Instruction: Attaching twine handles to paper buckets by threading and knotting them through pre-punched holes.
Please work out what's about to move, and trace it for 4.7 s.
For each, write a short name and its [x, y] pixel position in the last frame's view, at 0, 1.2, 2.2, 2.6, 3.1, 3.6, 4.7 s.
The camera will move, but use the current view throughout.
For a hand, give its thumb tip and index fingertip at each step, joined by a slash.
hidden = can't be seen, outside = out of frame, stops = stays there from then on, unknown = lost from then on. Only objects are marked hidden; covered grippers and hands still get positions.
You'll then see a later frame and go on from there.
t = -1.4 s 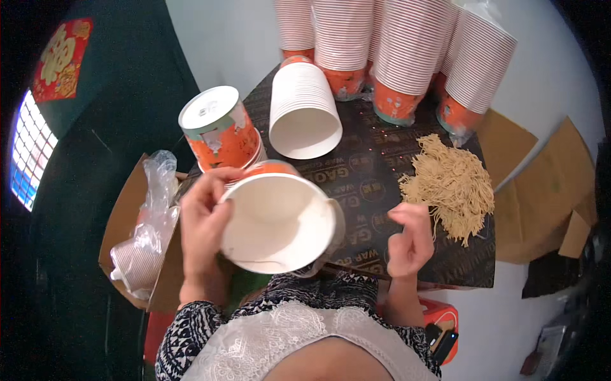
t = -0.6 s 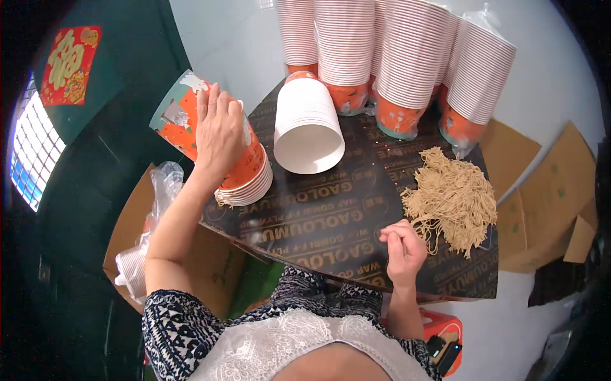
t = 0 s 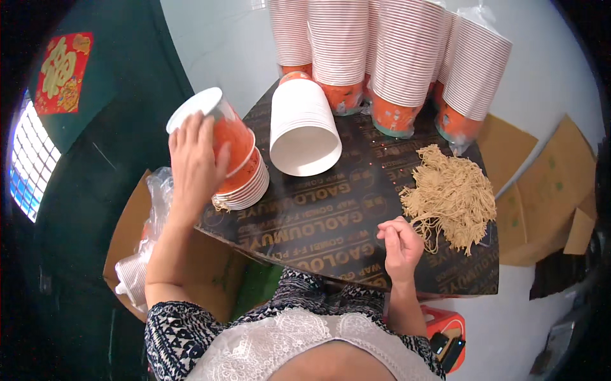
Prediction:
orange paper bucket: [214, 131] [218, 147] stops
orange paper bucket: [305, 150] [310, 152] [336, 196] [345, 198] [350, 198] [338, 184] [336, 183]
left hand: [220, 147]/[208, 118] [284, 132]/[284, 128] [297, 173]/[308, 166] [304, 172]/[306, 173] [329, 241]/[332, 219] [315, 219]/[315, 205] [361, 246]/[366, 255]
right hand: [387, 227]/[381, 227] [464, 236]/[458, 232] [452, 205]/[453, 211] [449, 205]/[453, 218] [447, 206]/[447, 210] [401, 219]/[388, 218] [362, 277]/[352, 268]

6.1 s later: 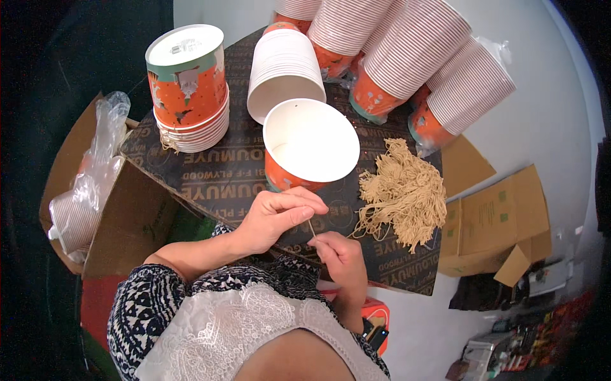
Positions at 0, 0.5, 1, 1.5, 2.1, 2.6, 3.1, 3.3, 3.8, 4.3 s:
strand of tan twine: [312, 230] [315, 241] [309, 250] [320, 237] [319, 229] [320, 225] [336, 227] [333, 215] [333, 209] [357, 212]
left hand: [310, 215]/[323, 212] [313, 216]/[325, 209] [316, 223]/[331, 211] [287, 177]/[297, 168] [279, 173]/[288, 166] [319, 170]/[334, 161] [325, 174]/[321, 172] [331, 179]/[322, 177] [341, 184]/[336, 182] [344, 193]/[342, 192]
right hand: [317, 244]/[312, 243] [330, 237]/[327, 225] [315, 222]/[314, 218] [333, 217]/[335, 222] [331, 202]/[333, 210] [332, 190]/[332, 197] [345, 199]/[345, 200] [349, 183]/[350, 182] [351, 181]/[348, 184] [355, 178]/[353, 176]

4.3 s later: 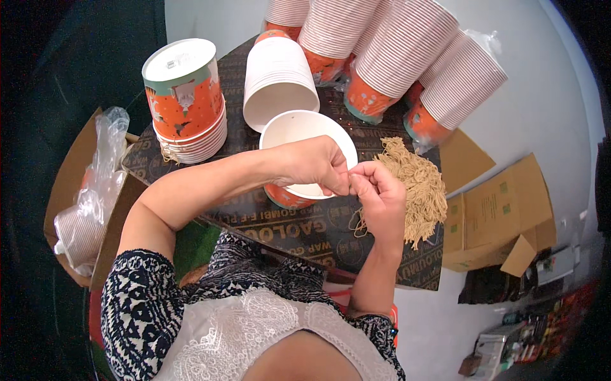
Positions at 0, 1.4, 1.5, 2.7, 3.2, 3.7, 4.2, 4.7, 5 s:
orange paper bucket: [306, 159] [310, 161] [310, 161] [310, 161] [321, 157] [312, 160] [311, 163] [314, 164] [321, 166]
strand of tan twine: [356, 211] [347, 183] [347, 183] hidden [338, 183] stops
left hand: [342, 194]/[340, 192] [337, 188]/[337, 186] [337, 188]/[337, 186] [335, 187]/[345, 174] [330, 182]/[333, 173] [329, 190]/[327, 184] [329, 180]/[326, 178] [333, 175]/[322, 176] [329, 167]/[319, 169]
right hand: [351, 178]/[350, 176] [349, 189]/[352, 186] [349, 189]/[352, 186] [350, 187]/[347, 177] [346, 185]/[342, 172] [342, 188]/[337, 183] [339, 190]/[340, 190] [337, 201]/[342, 196] [333, 217]/[332, 213]

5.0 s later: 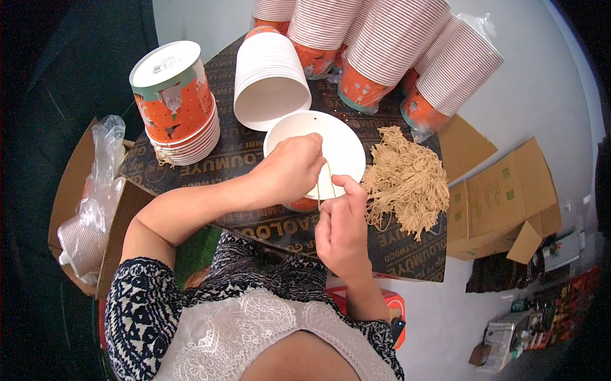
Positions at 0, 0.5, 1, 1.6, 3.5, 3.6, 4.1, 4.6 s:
strand of tan twine: [329, 181] [326, 193] [323, 196] [326, 194] [330, 193] [330, 193] [328, 194] [328, 201]
left hand: [322, 160]/[311, 163] [318, 182]/[316, 177] [312, 183]/[314, 181] [309, 185]/[332, 179] [319, 197]/[320, 190] [318, 199]/[322, 191] [318, 200]/[321, 190] [317, 194]/[313, 193]
right hand: [328, 211]/[326, 207] [331, 202]/[335, 197] [331, 200]/[332, 198] [334, 200]/[331, 202] unknown

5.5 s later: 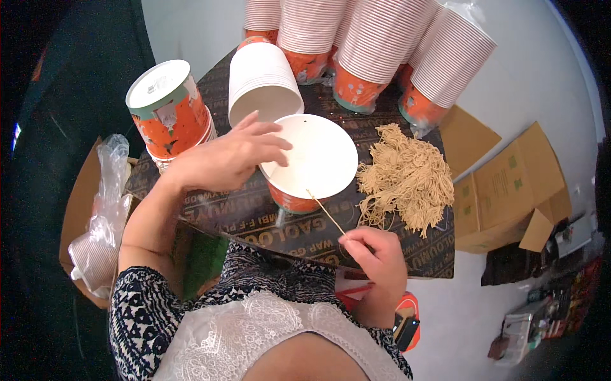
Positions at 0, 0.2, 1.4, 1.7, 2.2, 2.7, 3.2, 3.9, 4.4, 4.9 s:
orange paper bucket: [307, 164] [294, 166] [310, 172] [310, 172] [310, 172] [311, 171] [282, 171] stops
strand of tan twine: [327, 213] [341, 229] [343, 180] [357, 190] [353, 183] [350, 183] [333, 155] stops
left hand: [260, 169]/[276, 168] [250, 183]/[251, 181] [344, 253]/[330, 246] [332, 263]/[320, 259] [311, 244]/[301, 242] [274, 199]/[276, 187] [290, 208]/[274, 213] [315, 225]/[298, 231] [311, 230]/[306, 224] [275, 192]/[274, 193]
right hand: [347, 242]/[345, 240] [361, 272]/[355, 268] [385, 199]/[370, 204] [389, 222]/[398, 212] [320, 246]/[321, 240] [330, 229]/[334, 227] [321, 228]/[324, 224] [314, 234]/[320, 231] [319, 231]/[326, 229] [327, 212]/[331, 212]

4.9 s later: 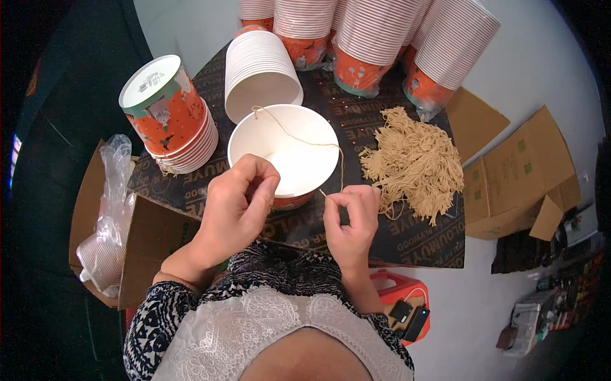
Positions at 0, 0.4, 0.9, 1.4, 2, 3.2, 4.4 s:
orange paper bucket: [284, 157] [284, 157] [283, 156] [282, 156] [283, 162] [289, 165] [297, 166]
strand of tan twine: [334, 145] [334, 145] [331, 145] [330, 146] [328, 153] [293, 140] [327, 175]
left hand: [273, 183]/[271, 184] [268, 173]/[267, 173] [306, 181]/[309, 176] [308, 172]/[297, 172] [316, 184]/[309, 188] [323, 199]/[319, 200] [326, 192]/[324, 192]
right hand: [330, 201]/[334, 201] [326, 198]/[330, 198] [319, 190]/[324, 189] [333, 193]/[336, 187] [328, 185]/[327, 178] [327, 174]/[331, 157] [331, 200]/[336, 195]

